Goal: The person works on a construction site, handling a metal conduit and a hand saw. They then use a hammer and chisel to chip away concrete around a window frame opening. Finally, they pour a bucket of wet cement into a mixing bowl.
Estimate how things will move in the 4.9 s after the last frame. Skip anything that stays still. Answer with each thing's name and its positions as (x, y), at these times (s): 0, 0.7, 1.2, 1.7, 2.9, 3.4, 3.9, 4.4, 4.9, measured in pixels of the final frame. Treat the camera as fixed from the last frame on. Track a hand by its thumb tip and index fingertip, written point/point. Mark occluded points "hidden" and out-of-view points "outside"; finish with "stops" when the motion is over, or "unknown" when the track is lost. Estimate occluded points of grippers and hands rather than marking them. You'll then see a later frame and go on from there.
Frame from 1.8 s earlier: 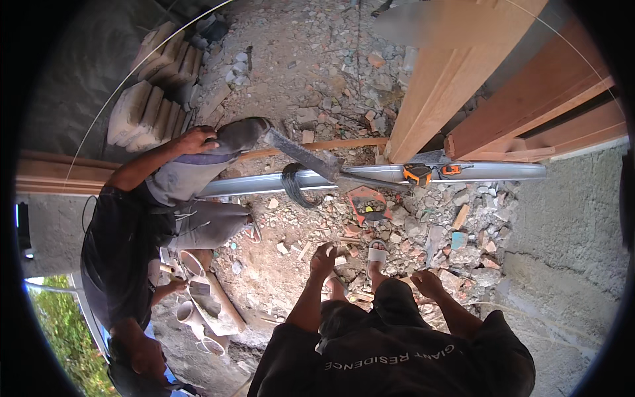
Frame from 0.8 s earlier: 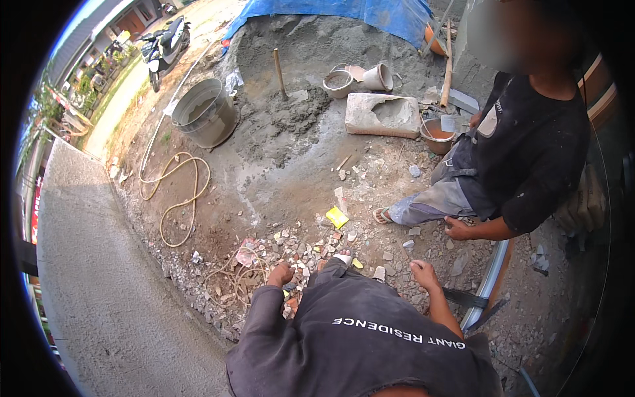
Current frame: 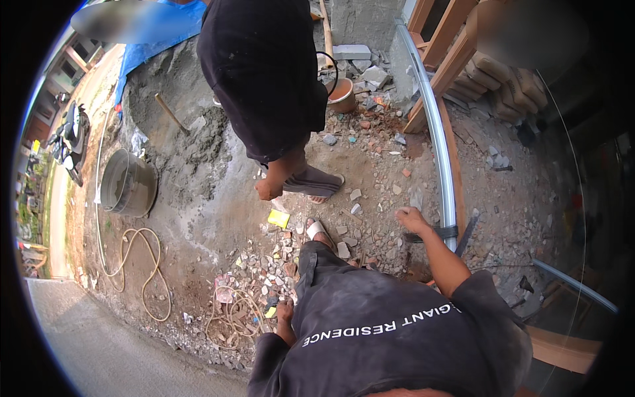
orange bucket with yellow wire handle: (340, 95) (340, 95) (340, 95) (330, 101) (117, 220) (94, 189) (119, 182) (127, 177) (116, 193)
left hand: (290, 299)/(290, 302) (260, 230)/(264, 237) (311, 252)/(315, 262) (307, 229)/(309, 238) (119, 242)/(117, 246) (90, 201)/(92, 200) (116, 191)/(119, 191) (127, 193)/(131, 192) (112, 199)/(115, 201)
right hand: (395, 213)/(396, 214) (368, 158)/(371, 162) (350, 107)/(360, 107) (342, 104)/(345, 107) (135, 203)/(141, 206) (108, 180)/(111, 171) (130, 176)/(133, 169) (138, 179)/(139, 170) (129, 193)/(131, 188)

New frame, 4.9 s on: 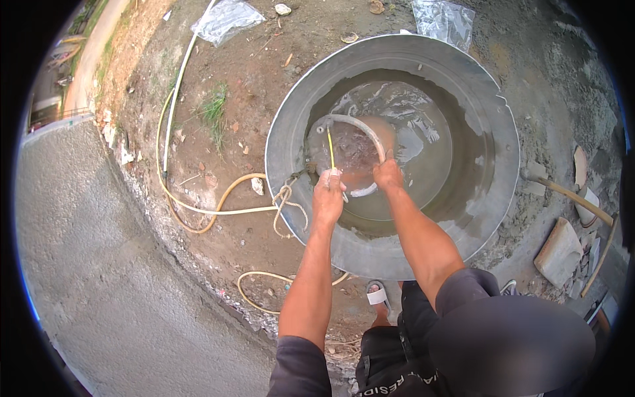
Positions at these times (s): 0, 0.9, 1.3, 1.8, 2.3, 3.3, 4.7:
orange bucket with yellow wire handle: (355, 154) outside outside outside outside (549, 370) (553, 345)
left hand: (335, 171)/(341, 176) outside outside outside outside (547, 380)/(548, 378) (548, 363)/(549, 361)
right hand: (381, 165)/(392, 150) (478, 371)/(463, 349) (447, 378)/(447, 362) outside outside (537, 373)/(537, 373) (539, 356)/(539, 353)

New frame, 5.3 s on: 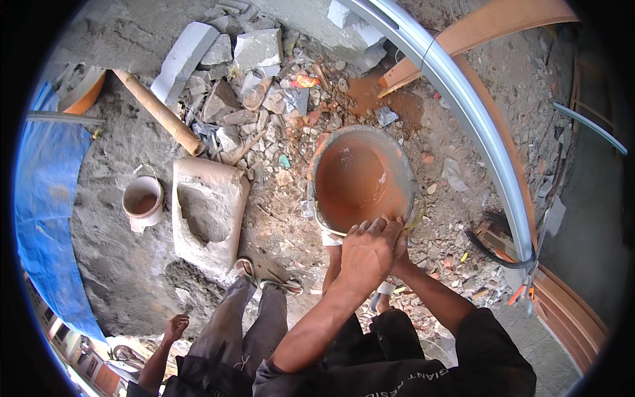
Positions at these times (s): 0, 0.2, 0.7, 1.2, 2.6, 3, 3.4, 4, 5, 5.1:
orange bucket with yellow wire handle: (361, 183) (383, 187) (360, 235) (286, 259) (283, 182) (290, 187) (289, 187) (288, 188) (287, 180) (288, 179)
short wooden stick: (322, 77) (322, 77) (322, 77) (322, 77) (311, 75) (313, 75) (317, 73) (320, 73) (358, 123) (367, 131)
left hand: (398, 242)/(395, 231) (446, 266)/(440, 250) (404, 305)/(395, 298) (266, 273)/(280, 274) (275, 230)/(288, 234) (284, 242)/(295, 242) (281, 242)/(293, 242) (281, 242)/(291, 242) (280, 223)/(292, 228) (281, 223)/(293, 227)
right hand: (368, 250)/(372, 228) (430, 251)/(446, 233) (397, 264)/(394, 256) (418, 192)/(414, 198) (323, 86)/(331, 79) (325, 84)/(334, 78) (329, 77)/(335, 75) (330, 80)/(340, 76) (377, 135)/(381, 136) (387, 149)/(391, 149)

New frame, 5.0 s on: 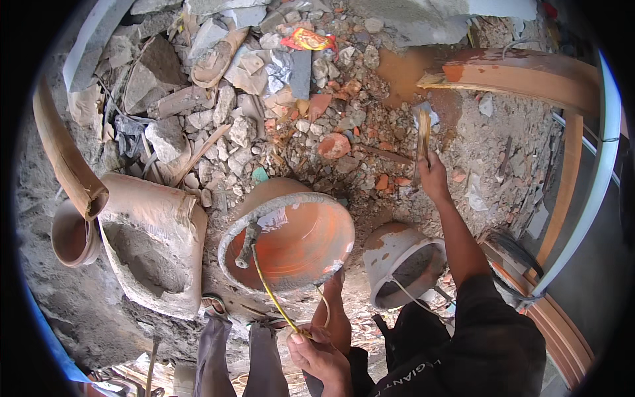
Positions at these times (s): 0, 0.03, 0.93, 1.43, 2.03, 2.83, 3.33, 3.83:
orange bucket with yellow wire handle: (286, 236) (289, 236) (310, 246) (310, 241) (302, 243) stops
short wooden stick: (424, 138) (435, 155) (416, 102) (414, 73) (377, 68) (283, 76) (320, 82) (375, 85)
left hand: (291, 335)/(309, 331) (293, 335)/(311, 331) (309, 354)/(324, 348) (307, 351)/(324, 346) (304, 354)/(320, 347) (307, 346)/(323, 339) stops
right hand: (420, 147)/(422, 148) (429, 170)/(430, 168) (397, 108)/(402, 106) (393, 86)/(400, 84) (365, 83)/(369, 87) (298, 93)/(306, 91) (323, 103)/(330, 102) (362, 98)/(366, 103)

